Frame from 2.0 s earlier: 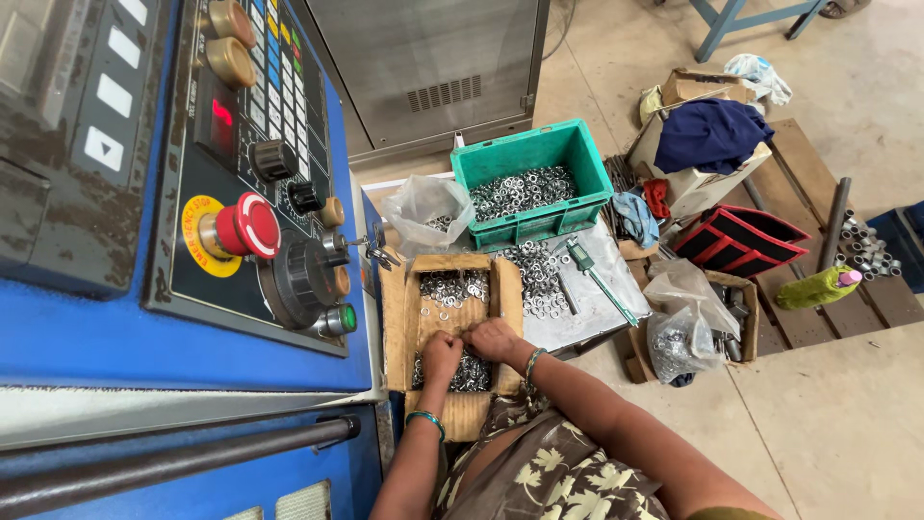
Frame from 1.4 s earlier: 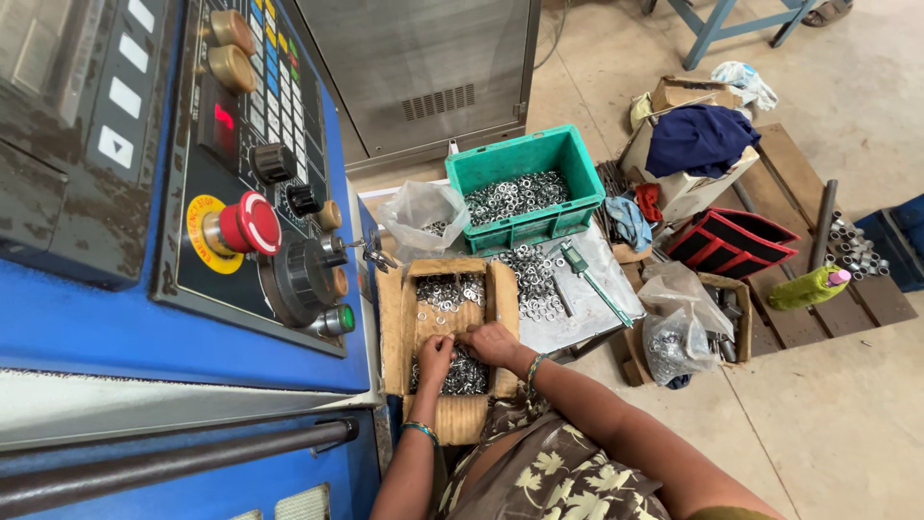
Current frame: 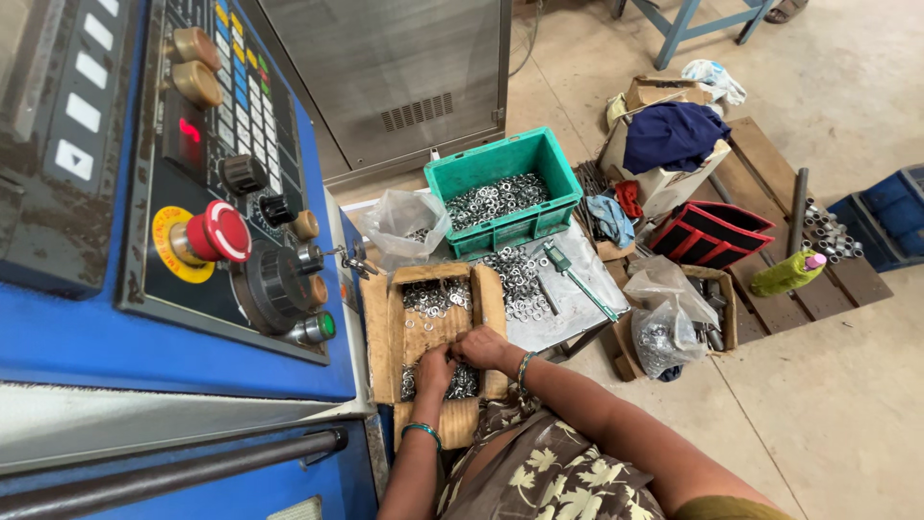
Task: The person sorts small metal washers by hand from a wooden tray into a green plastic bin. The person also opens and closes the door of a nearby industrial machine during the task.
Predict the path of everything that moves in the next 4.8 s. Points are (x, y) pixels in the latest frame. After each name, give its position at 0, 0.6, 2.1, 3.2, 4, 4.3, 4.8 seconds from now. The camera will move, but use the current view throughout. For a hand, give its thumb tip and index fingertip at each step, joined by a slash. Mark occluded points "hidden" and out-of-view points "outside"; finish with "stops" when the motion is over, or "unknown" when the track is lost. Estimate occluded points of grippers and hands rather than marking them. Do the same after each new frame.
left hand: (454, 359)/(448, 348) (452, 361)/(451, 347) (455, 358)/(447, 354) (449, 347)/(456, 346) (447, 346)/(452, 350) (433, 338)/(439, 345) (434, 338)/(440, 343)

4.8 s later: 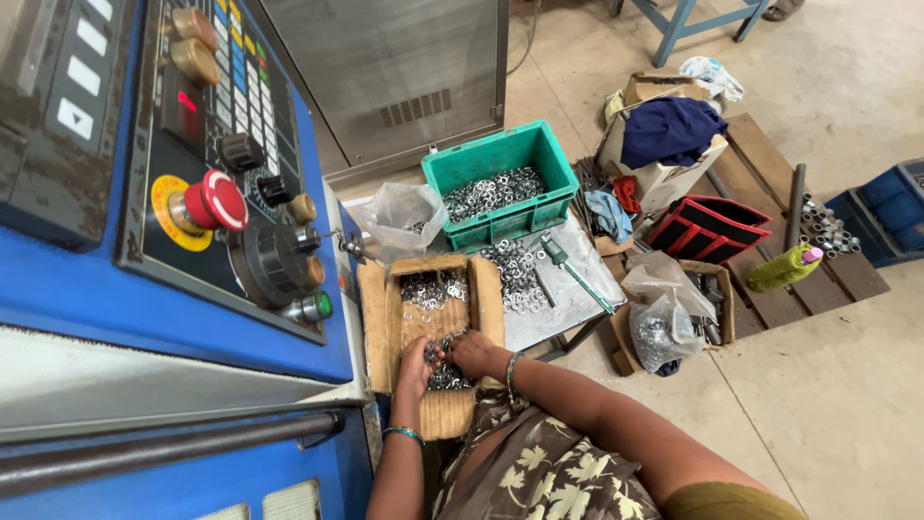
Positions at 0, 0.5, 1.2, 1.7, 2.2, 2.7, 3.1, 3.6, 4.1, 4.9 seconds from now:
handful of small metal washers: (432, 355) (439, 349) (449, 341) (445, 341) (440, 348) (432, 351) (438, 350) (435, 352) (432, 351) (426, 345)
left hand: (429, 332)/(434, 337) (448, 340)/(451, 344) (448, 343)/(449, 339) (447, 341)/(447, 340) (435, 342)/(440, 344) (428, 337)/(434, 342) (433, 336)/(436, 340) (429, 335)/(433, 342) (429, 333)/(432, 341) (419, 329)/(425, 332)
right hand: (460, 366)/(453, 361) (470, 362)/(461, 357) (455, 340)/(453, 331) (457, 336)/(447, 331) (456, 331)/(449, 331) (467, 346)/(454, 343) (467, 344)/(455, 345) (457, 346)/(455, 340) (462, 331)/(449, 331) (464, 347)/(453, 334)

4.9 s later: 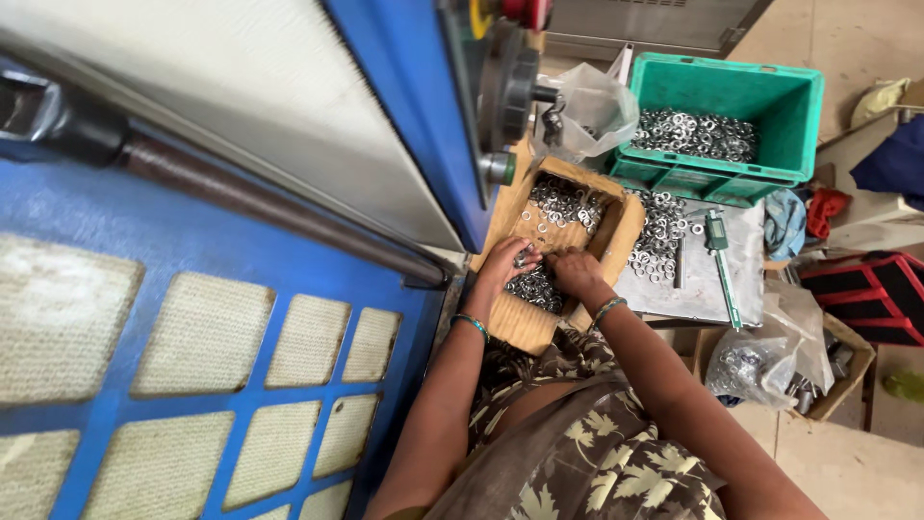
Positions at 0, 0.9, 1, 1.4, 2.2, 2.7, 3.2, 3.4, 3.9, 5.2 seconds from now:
handful of small metal washers: (523, 257) (535, 258) (535, 258) (532, 255) (544, 256) (544, 254) (539, 257) (539, 258) (541, 261) (542, 249)
left hand: (525, 239)/(529, 245) (539, 253)/(540, 252) (538, 253)/(539, 253) (530, 248)/(534, 252) (530, 249)/(538, 253) (540, 252)/(542, 254) (537, 252)/(541, 256) (538, 251)/(543, 255) (540, 254)/(544, 257) (540, 240)/(545, 238)
right hand: (554, 279)/(549, 262) (557, 245)/(553, 246) (558, 245)/(553, 246) (561, 245)/(556, 252) (556, 251)/(552, 254) (555, 253)/(547, 238) (555, 251)/(550, 247) (557, 253)/(549, 244) (554, 267)/(544, 251) (566, 236)/(554, 240)

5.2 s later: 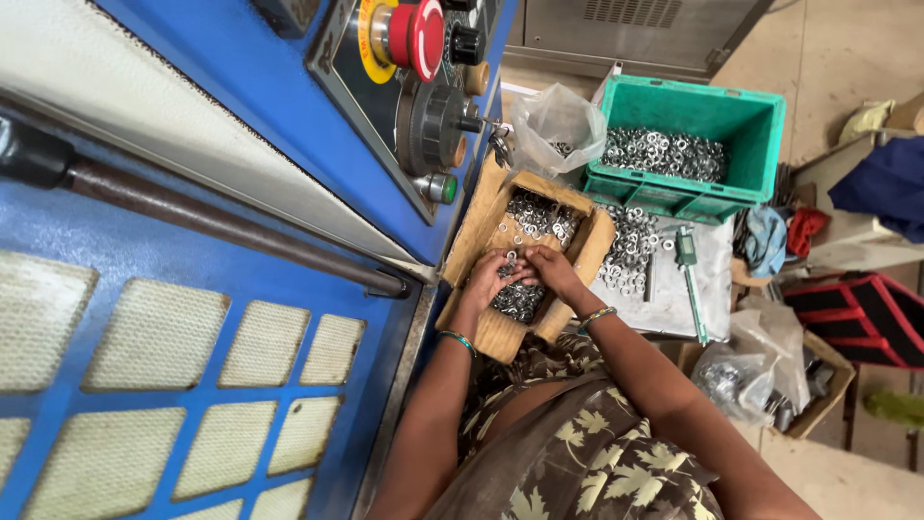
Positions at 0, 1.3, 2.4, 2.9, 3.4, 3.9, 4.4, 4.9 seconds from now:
left hand: (505, 254)/(510, 252) (474, 273)/(482, 279) (346, 241)/(326, 242) (353, 248)/(344, 248) (347, 249)/(337, 246) (348, 247)/(340, 247) (345, 245)/(332, 247) (345, 242)/(322, 253)
right hand: (532, 251)/(521, 255) (566, 199)/(554, 194) (518, 241)/(511, 229) (533, 215)/(526, 214) (546, 213)/(538, 216) (547, 213)/(539, 216) (540, 215)/(537, 216) (527, 224)/(518, 223)

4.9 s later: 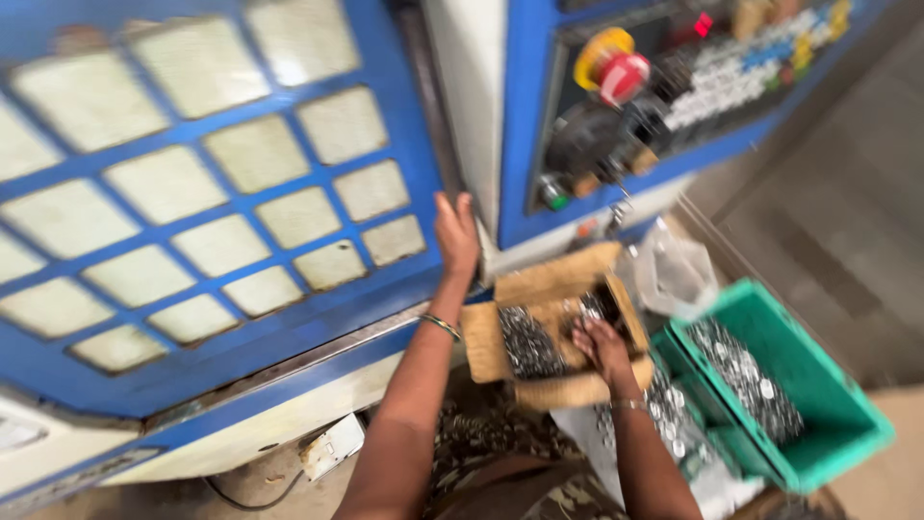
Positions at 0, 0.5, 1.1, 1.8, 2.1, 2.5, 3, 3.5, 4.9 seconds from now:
left hand: (466, 195)/(446, 192) (466, 195)/(449, 191) (465, 201)/(449, 197) (471, 203)/(454, 201) (473, 202)/(453, 199) (473, 203)/(453, 199) (440, 210)/(421, 191) (274, 206)/(233, 185) (264, 222)/(232, 192)
right hand: (586, 317)/(581, 311) (566, 317)/(563, 316) (572, 322)/(568, 324) (560, 326)/(565, 325) (558, 331)/(562, 330) (556, 332)/(561, 330) (557, 321)/(563, 316) (530, 292)/(525, 292) (357, 169)/(361, 163)

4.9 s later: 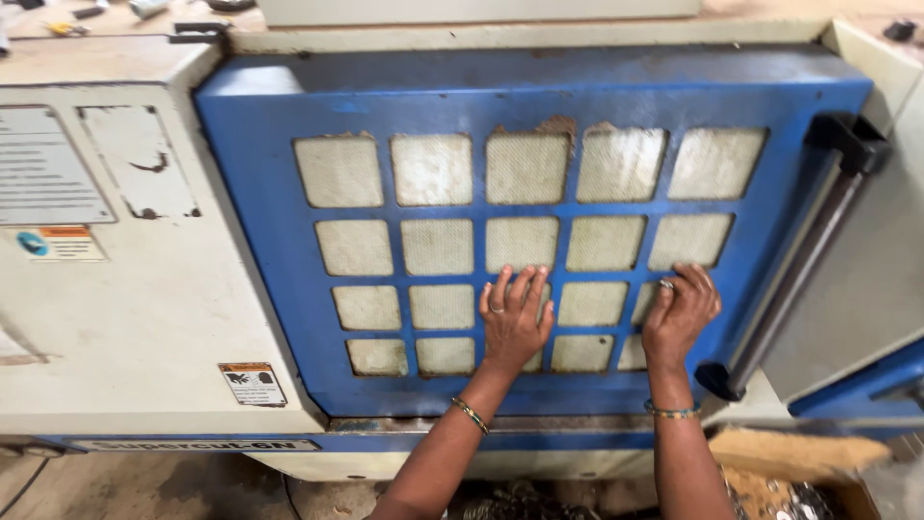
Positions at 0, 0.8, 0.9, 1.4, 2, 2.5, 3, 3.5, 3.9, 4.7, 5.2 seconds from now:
small shiny metal washer: (667, 285) (656, 280) stops
right hand: (665, 285)/(668, 279) (656, 280)/(657, 275) (654, 278)/(656, 272) (652, 278)/(653, 270) (652, 279)/(652, 270) (643, 286)/(646, 275) stops

